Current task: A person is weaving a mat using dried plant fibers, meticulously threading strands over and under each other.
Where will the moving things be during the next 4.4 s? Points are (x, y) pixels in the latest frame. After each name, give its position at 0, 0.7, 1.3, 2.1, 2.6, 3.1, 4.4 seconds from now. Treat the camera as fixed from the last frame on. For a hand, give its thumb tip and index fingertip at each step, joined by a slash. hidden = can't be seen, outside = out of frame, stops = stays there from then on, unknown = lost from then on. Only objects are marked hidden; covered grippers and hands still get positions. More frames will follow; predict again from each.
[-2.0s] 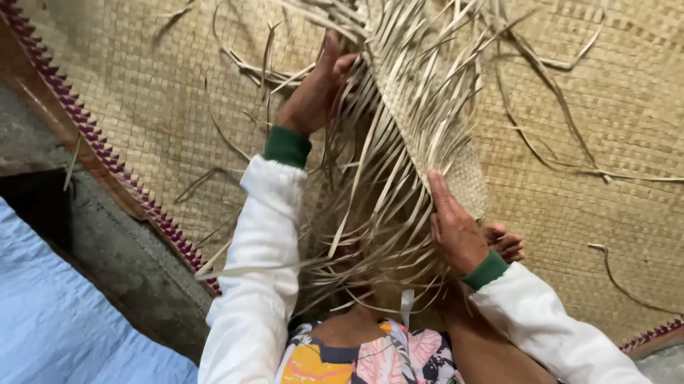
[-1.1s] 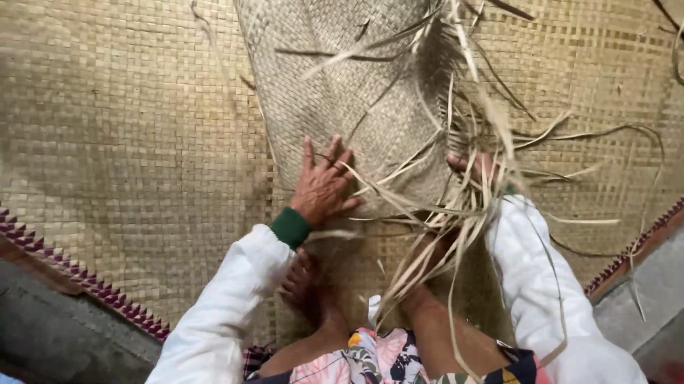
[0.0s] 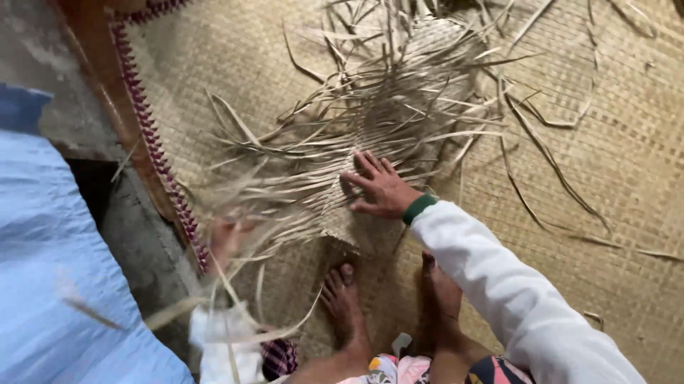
partly woven fiber mat with loose strands: (385, 133) (386, 157) (402, 178) (385, 196) (386, 189) (389, 190) (389, 197)
left hand: (236, 209)/(212, 196) (360, 271)/(375, 251) (360, 289)/(376, 261) (363, 182)/(369, 178) (383, 158)/(376, 160) (386, 159)/(389, 158) (391, 163)/(384, 167)
right hand: (350, 209)/(343, 173) (436, 111)/(434, 119) (440, 115)/(463, 110) (467, 116)/(521, 100) (398, 163)/(401, 142) (394, 168)/(399, 167) (411, 180)/(406, 172)

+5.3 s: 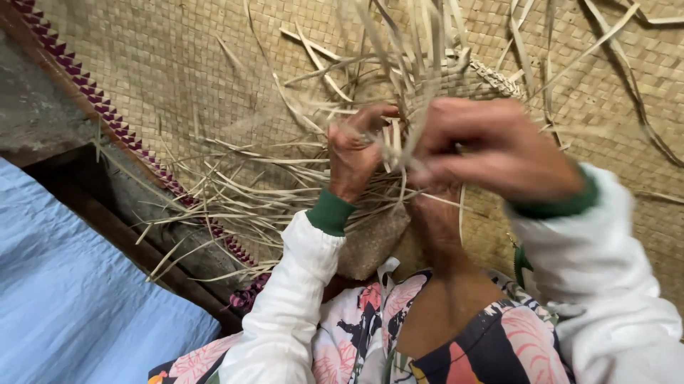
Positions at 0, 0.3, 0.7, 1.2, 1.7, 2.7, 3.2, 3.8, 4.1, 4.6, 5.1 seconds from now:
left hand: (386, 140)/(396, 115) (395, 115)/(392, 125) (384, 138)/(378, 135) (376, 127)/(376, 126) (383, 127)/(379, 125) (387, 123)/(384, 118) (395, 123)/(390, 122) (397, 115)/(391, 115) (393, 116)/(391, 119) (401, 111)/(393, 127) (397, 117)/(395, 113)
right hand: (420, 182)/(422, 175) (549, 101)/(528, 81) (389, 152)/(395, 152) (399, 120)/(411, 122) (393, 117)/(390, 115) (399, 113)/(401, 105) (405, 93)/(403, 100) (406, 111)/(401, 102) (414, 54)/(421, 58) (424, 185)/(417, 179) (411, 119)/(413, 110)

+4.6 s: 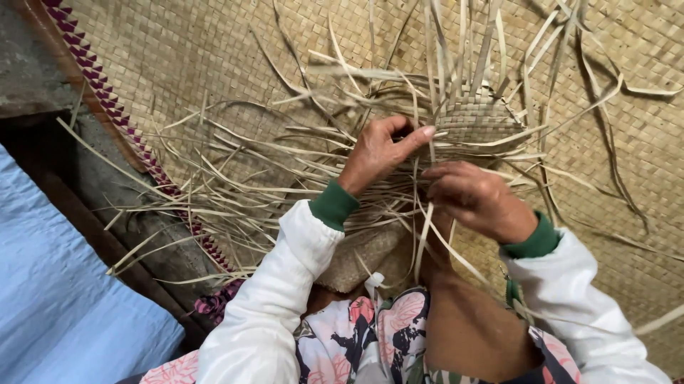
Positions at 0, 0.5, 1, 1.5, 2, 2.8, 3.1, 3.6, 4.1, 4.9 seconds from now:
left hand: (433, 132)/(419, 145) (426, 137)/(426, 133) (442, 136)/(421, 136) (411, 128)/(410, 137) (412, 130)/(405, 133) (419, 133)/(414, 133) (420, 133)/(416, 137) (424, 127)/(427, 128) (428, 128)/(431, 122) (433, 127)/(432, 129)
right hand: (438, 203)/(434, 196) (436, 141)/(440, 133) (415, 177)/(417, 168) (416, 151)/(426, 151) (503, 102)/(526, 105) (420, 127)/(430, 122) (434, 113)/(461, 61) (423, 138)/(430, 130) (490, 64)/(527, 26) (455, 175)/(446, 166)

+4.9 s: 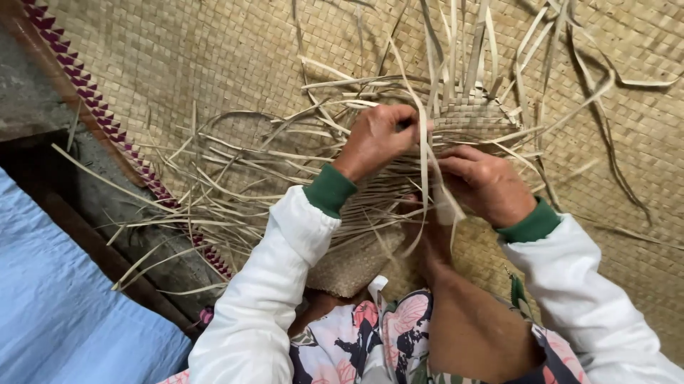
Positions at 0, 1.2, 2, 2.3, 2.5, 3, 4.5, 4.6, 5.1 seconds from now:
left hand: (418, 129)/(418, 130) (425, 134)/(416, 116) (42, 64)/(53, 33) (399, 103)/(381, 103) (410, 115)/(397, 120) (405, 129)/(398, 133) (420, 127)/(417, 128) (420, 132)/(414, 129) (426, 132)/(422, 125)
right hand: (444, 175)/(434, 167) (482, 154)/(471, 145) (411, 153)/(418, 153) (418, 150)/(425, 149) (427, 134)/(435, 133) (460, 117)/(468, 115) (427, 133)/(429, 131) (433, 117)/(433, 119) (436, 128)/(435, 116)

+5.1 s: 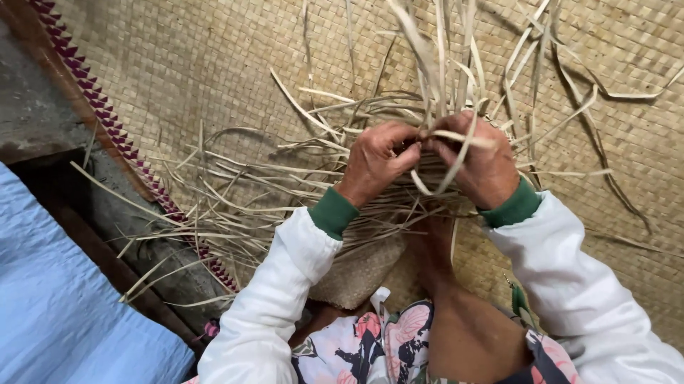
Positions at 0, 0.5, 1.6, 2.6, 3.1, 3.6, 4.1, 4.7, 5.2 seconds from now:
left hand: (424, 146)/(420, 139) (422, 139)/(415, 150) (430, 142)/(416, 150) (408, 142)/(405, 144) (414, 144)/(413, 145) (415, 144)/(414, 142) (417, 139)/(419, 136) (423, 143)/(420, 141) (428, 142)/(430, 133)
right hand: (434, 141)/(432, 130) (450, 188)/(441, 183) (419, 169)/(436, 162) (480, 108)/(498, 122) (429, 129)/(424, 129) (421, 121)/(425, 116) (429, 136)/(430, 139) (513, 7)/(519, 9) (435, 145)/(439, 127)

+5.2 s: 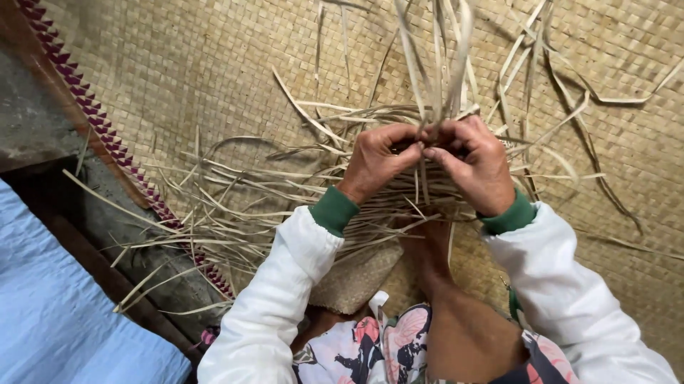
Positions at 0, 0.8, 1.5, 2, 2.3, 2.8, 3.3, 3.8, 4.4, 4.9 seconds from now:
left hand: (422, 146)/(424, 137) (421, 143)/(422, 140) (424, 141)/(424, 129) (432, 148)/(427, 123) (422, 151)/(415, 146) (410, 144)/(408, 145) (414, 142)/(411, 143) (414, 146)/(416, 144) (419, 145)/(416, 139) (420, 146)/(420, 138)
right hand: (429, 149)/(433, 131) (436, 152)/(433, 148) (427, 144)/(431, 123) (481, 170)/(506, 128) (414, 174)/(426, 177) (448, 130)/(464, 138) (448, 127)/(453, 113) (436, 141)/(422, 136) (432, 129)/(432, 99) (438, 128)/(436, 132)

